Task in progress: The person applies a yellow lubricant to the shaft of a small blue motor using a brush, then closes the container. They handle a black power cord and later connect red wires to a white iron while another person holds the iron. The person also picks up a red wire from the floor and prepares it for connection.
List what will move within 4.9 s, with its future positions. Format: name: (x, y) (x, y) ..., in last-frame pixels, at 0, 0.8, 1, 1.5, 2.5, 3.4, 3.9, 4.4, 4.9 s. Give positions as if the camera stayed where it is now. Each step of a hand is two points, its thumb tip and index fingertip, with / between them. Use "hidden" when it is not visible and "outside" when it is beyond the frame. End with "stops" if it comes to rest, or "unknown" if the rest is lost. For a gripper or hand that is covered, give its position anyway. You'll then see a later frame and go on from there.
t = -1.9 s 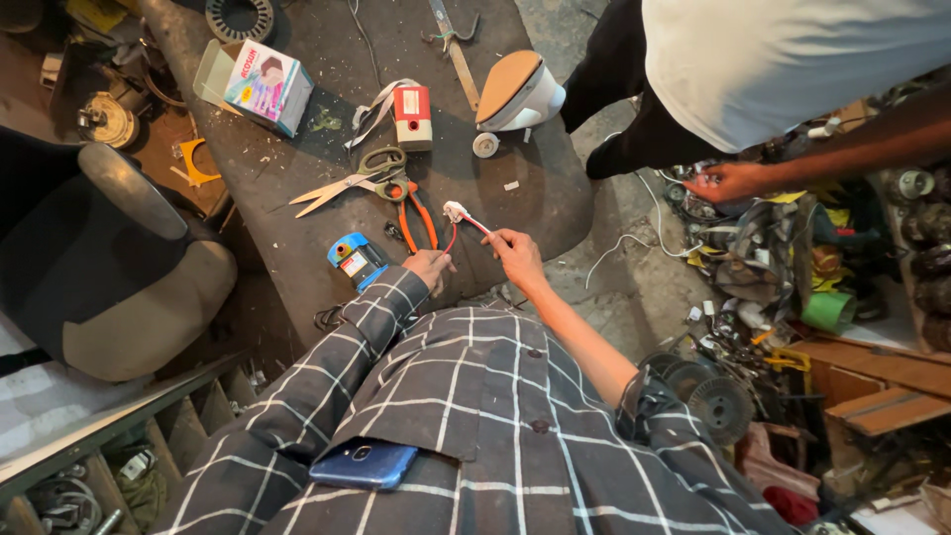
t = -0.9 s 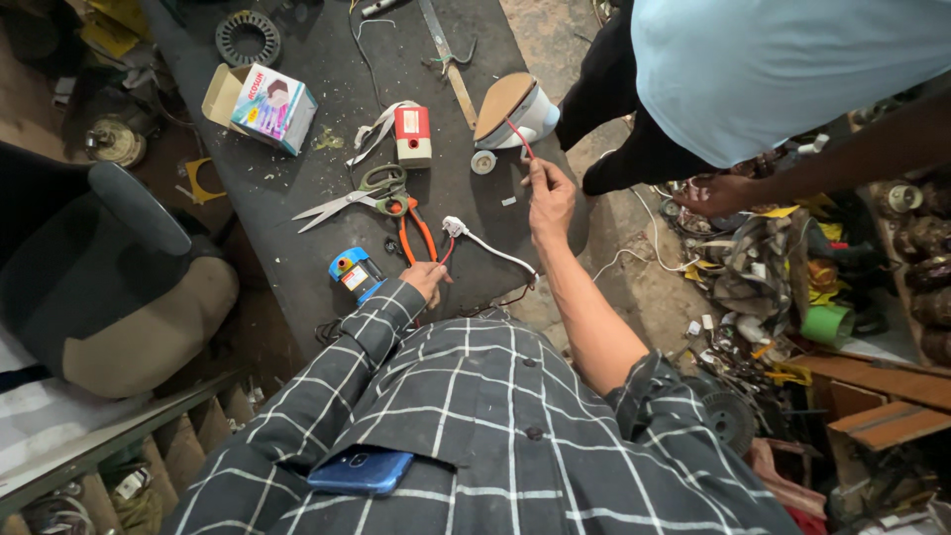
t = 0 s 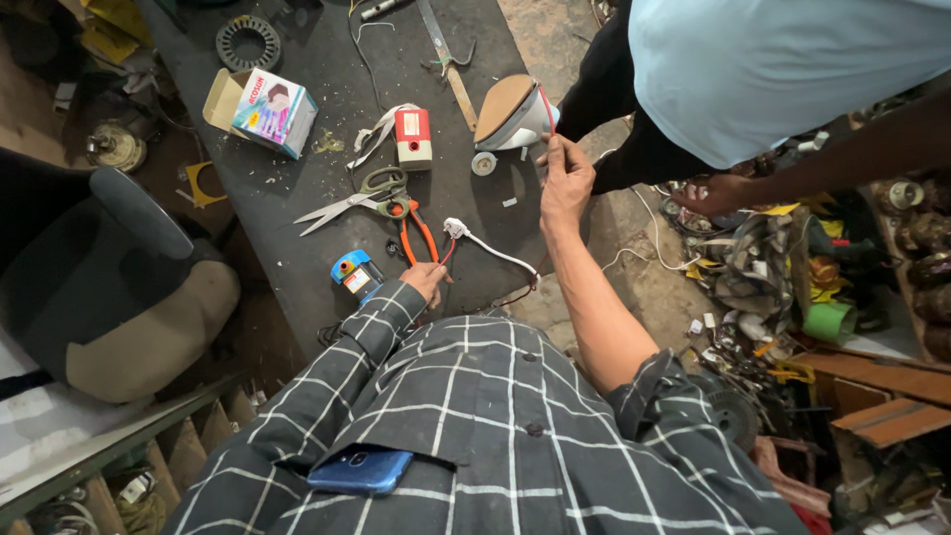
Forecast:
red test probe wire: (449, 254) (448, 251) (450, 250) (448, 250) (443, 244) (380, 241) (369, 291) (382, 292) (389, 291)
red test probe wire: (548, 116) (545, 114) (550, 112) (483, 210) (488, 220) (406, 226) (396, 272) (410, 275) (419, 276)
left hand: (451, 261)/(457, 278) (448, 259)/(455, 276) (448, 259)/(454, 276) (446, 259)/(452, 276) (448, 261)/(463, 279) (387, 272)/(414, 276) (391, 314)/(419, 309) (408, 317)/(434, 311) (418, 316)/(443, 308)
right hand: (553, 134)/(543, 132) (558, 135)/(546, 133) (560, 132)/(549, 130) (499, 215)/(498, 219) (488, 238)/(479, 239) (467, 179)/(472, 135) (508, 228)/(495, 212) (563, 322)/(554, 312) (562, 292)/(552, 282)

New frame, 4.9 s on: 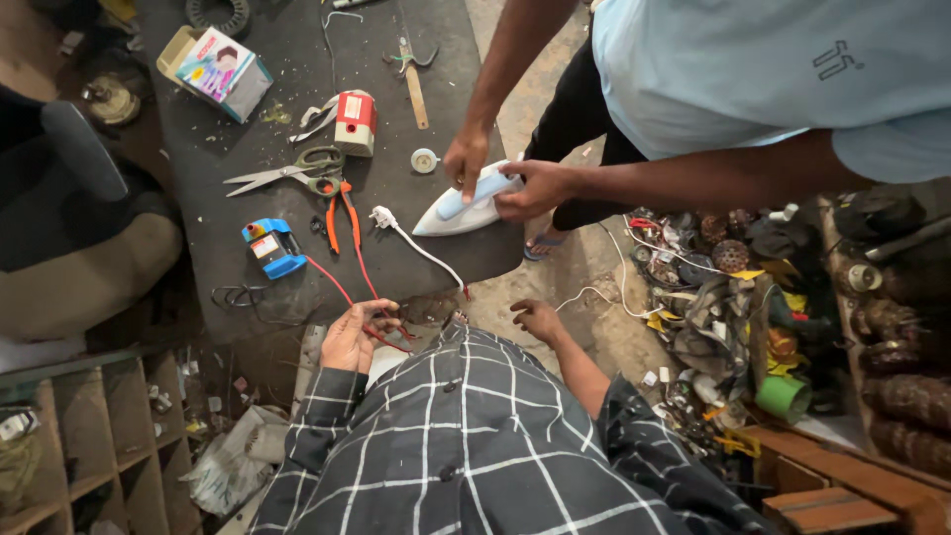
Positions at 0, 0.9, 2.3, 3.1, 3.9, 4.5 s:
right hand: (513, 315)/(506, 303) (510, 319)/(503, 308) (500, 310)/(490, 299) (499, 227)/(485, 186) (490, 188)/(498, 145) (475, 148)/(509, 77)

